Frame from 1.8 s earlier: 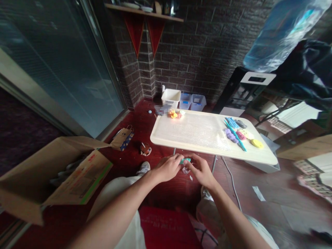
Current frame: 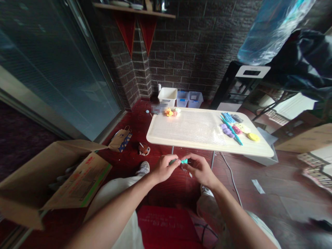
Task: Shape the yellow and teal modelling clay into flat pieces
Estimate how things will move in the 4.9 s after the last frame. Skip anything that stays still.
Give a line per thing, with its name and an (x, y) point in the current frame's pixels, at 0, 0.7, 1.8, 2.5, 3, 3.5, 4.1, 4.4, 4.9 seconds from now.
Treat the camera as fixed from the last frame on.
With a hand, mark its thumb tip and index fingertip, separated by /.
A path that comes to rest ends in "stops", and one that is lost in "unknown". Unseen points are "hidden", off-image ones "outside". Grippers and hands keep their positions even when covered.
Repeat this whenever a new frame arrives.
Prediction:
large teal clay lump: (182, 162) (166, 165) (166, 163) (167, 151) (171, 141) (173, 127) (168, 129) (174, 131) (183, 134)
small teal clay piece: (186, 161) (196, 154) hidden (207, 146) (208, 132) (196, 126) (193, 127) stops
left hand: (182, 160)/(177, 168) (175, 150)/(176, 156) (173, 149)/(172, 155) (171, 140)/(172, 147) (172, 134)/(175, 135) (178, 116)/(175, 124) (170, 121)/(170, 122) (176, 133)/(183, 134) (173, 143)/(185, 154)
right hand: (181, 166)/(181, 161) (197, 152)/(194, 153) (200, 145)/(197, 151) (208, 138)/(211, 145) (207, 124)/(205, 131) (195, 126)/(194, 125) (185, 123)/(186, 119) (167, 141)/(165, 132) (189, 137)/(190, 151)

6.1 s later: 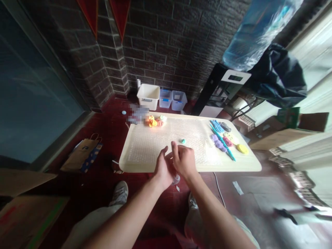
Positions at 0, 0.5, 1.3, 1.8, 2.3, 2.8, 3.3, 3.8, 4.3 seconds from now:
large teal clay lump: (174, 168) (162, 163) (165, 181) (187, 186) (211, 192) (191, 183) (191, 176) (159, 178) hidden
left hand: (169, 147)/(178, 151) (159, 143)/(159, 155) (161, 162)/(168, 174) (176, 184)/(196, 193) (167, 199)/(171, 197) (161, 186)/(166, 185) (159, 175)/(167, 179) (157, 155)/(159, 169) (163, 165)/(154, 189)
right hand: (171, 142)/(174, 158) (163, 159)/(160, 148) (172, 183)/(169, 167) (212, 166)/(209, 186) (204, 181)/(204, 174) (178, 180)/(184, 183) (180, 165)/(184, 181) (166, 189)/(161, 170) (183, 175)/(176, 171)

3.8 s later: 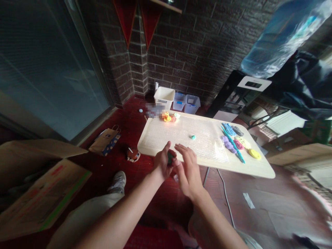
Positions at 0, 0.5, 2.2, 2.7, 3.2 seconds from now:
large teal clay lump: (170, 158) hidden (194, 165) (186, 169) (179, 173)
left hand: (170, 140)/(171, 152) (175, 145)/(166, 161) (178, 141)/(199, 149) unknown
right hand: (176, 160)/(173, 148) (191, 156)/(185, 154) (199, 153)/(181, 151) unknown

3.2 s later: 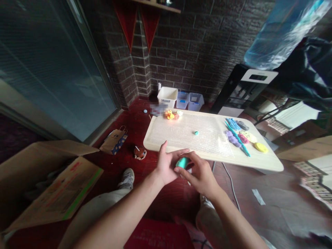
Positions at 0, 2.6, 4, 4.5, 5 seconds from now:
large teal clay lump: (182, 163) hidden (178, 134) (179, 127) (189, 125)
left hand: (172, 142)/(189, 149) (171, 144)/(177, 149) (179, 129)/(185, 134) (182, 117)/(182, 127) (190, 128)/(190, 116)
right hand: (177, 167)/(178, 157) (162, 170)/(165, 151) (177, 135)/(174, 128) (192, 122)/(186, 125) (191, 116)/(188, 121)

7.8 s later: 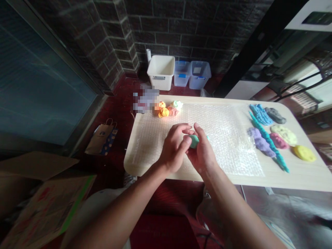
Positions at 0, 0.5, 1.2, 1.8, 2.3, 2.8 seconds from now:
large teal clay lump: (193, 141) (195, 145) (174, 142) (187, 148) (182, 153) (172, 159)
left hand: (189, 137)/(192, 129) (183, 129)/(186, 132) (172, 122)/(179, 137) (186, 127)/(192, 132) (171, 122)/(189, 119) (169, 122)/(184, 126)
right hand: (196, 122)/(188, 133) (190, 124)/(191, 142) (172, 145)/(167, 131) (178, 142)/(178, 124) (201, 154)/(184, 126) (162, 172)/(159, 141)

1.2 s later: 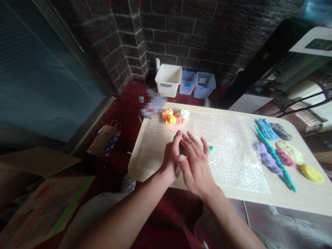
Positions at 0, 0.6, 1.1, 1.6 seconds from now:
large teal clay lump: (182, 150) (195, 158) (190, 162) (180, 167)
left hand: (181, 131)/(186, 145) (195, 136)/(200, 141) (180, 130)/(197, 129) (178, 130)/(193, 135)
right hand: (181, 153)/(176, 139) (187, 151)/(187, 133) (212, 166)/(194, 136) (171, 180)/(170, 149)

